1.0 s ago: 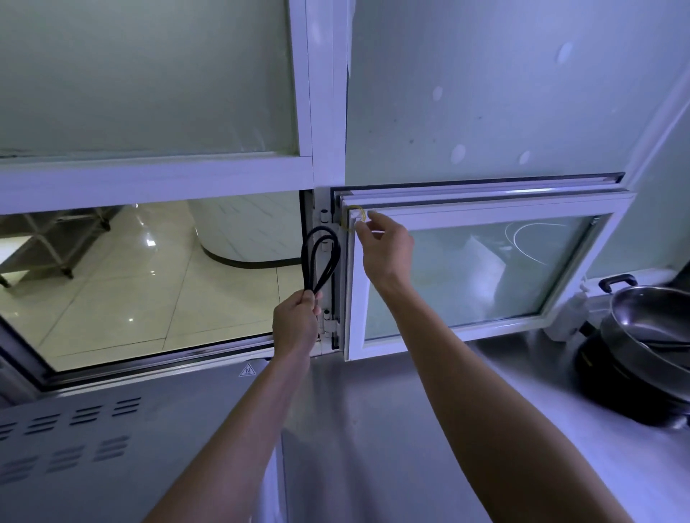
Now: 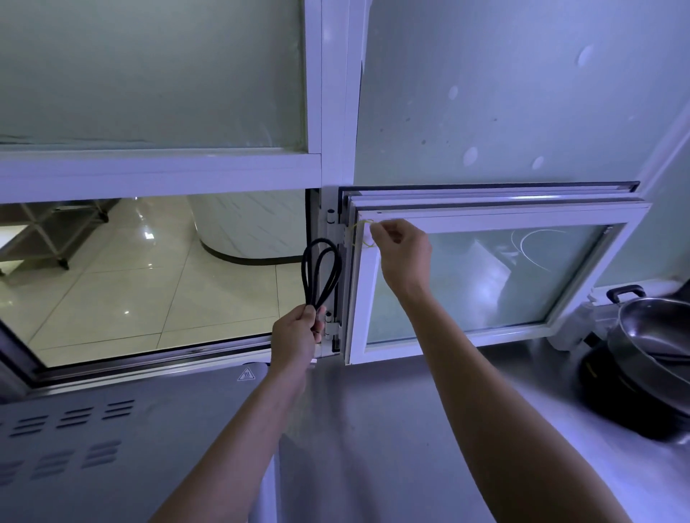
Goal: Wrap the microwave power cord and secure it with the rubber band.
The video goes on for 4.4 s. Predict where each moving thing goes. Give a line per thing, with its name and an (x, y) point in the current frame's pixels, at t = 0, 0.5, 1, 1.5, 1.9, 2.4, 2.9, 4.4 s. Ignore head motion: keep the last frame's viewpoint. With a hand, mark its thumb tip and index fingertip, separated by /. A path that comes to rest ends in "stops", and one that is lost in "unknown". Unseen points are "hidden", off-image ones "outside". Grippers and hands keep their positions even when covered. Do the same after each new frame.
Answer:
black power cord: (316, 301) (326, 358) (325, 366) (327, 373) (339, 388) (347, 391) (351, 381) (331, 372)
yellow rubber band: (368, 232) (402, 374) (403, 383) (390, 380) (386, 364) (373, 357) (347, 384) (347, 392)
left hand: (307, 313)/(326, 319) (321, 364)/(339, 372) (317, 372)/(335, 379) (318, 379)/(336, 390) (327, 393)/(335, 416) (337, 395)/(347, 415) (344, 386)/(359, 388) (322, 380)/(335, 393)
right hand: (377, 231)/(373, 240) (409, 371)/(406, 377) (410, 374)/(401, 377) (391, 386)/(398, 355) (373, 381)/(384, 338) (366, 375)/(380, 338) (349, 385)/(361, 366) (390, 390)/(361, 383)

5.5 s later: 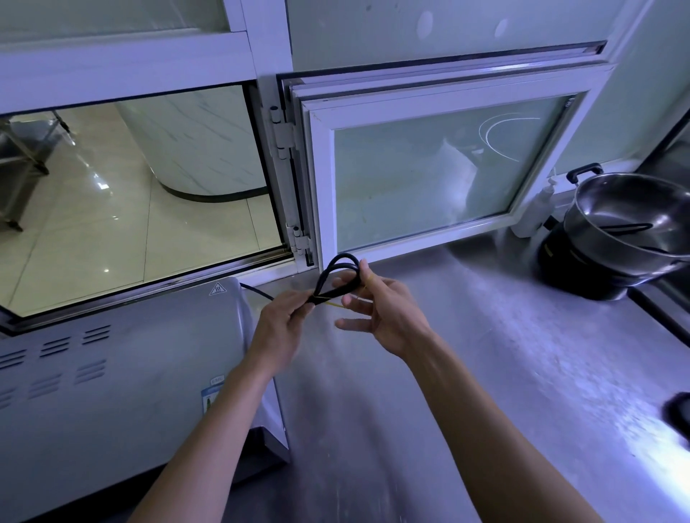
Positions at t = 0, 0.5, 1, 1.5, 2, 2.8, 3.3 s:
black power cord: (318, 298) (320, 301) (327, 299) (332, 304) (331, 313) (340, 309) (320, 311)
yellow rubber band: (329, 303) (333, 308) (341, 308) (334, 304) (334, 313) (342, 309) (323, 311)
left hand: (307, 304)/(322, 297) (304, 306)/(319, 297) (289, 303)/(317, 294) (311, 311)/(327, 297) (320, 314)/(326, 313) (331, 319)/(335, 311) (314, 321)/(319, 312)
right hand: (358, 261)/(337, 282) (361, 270)/(347, 292) (356, 285)/(349, 302) (356, 283)/(360, 292) (348, 294)/(349, 300) (360, 307)/(358, 299) (339, 312)/(338, 309)

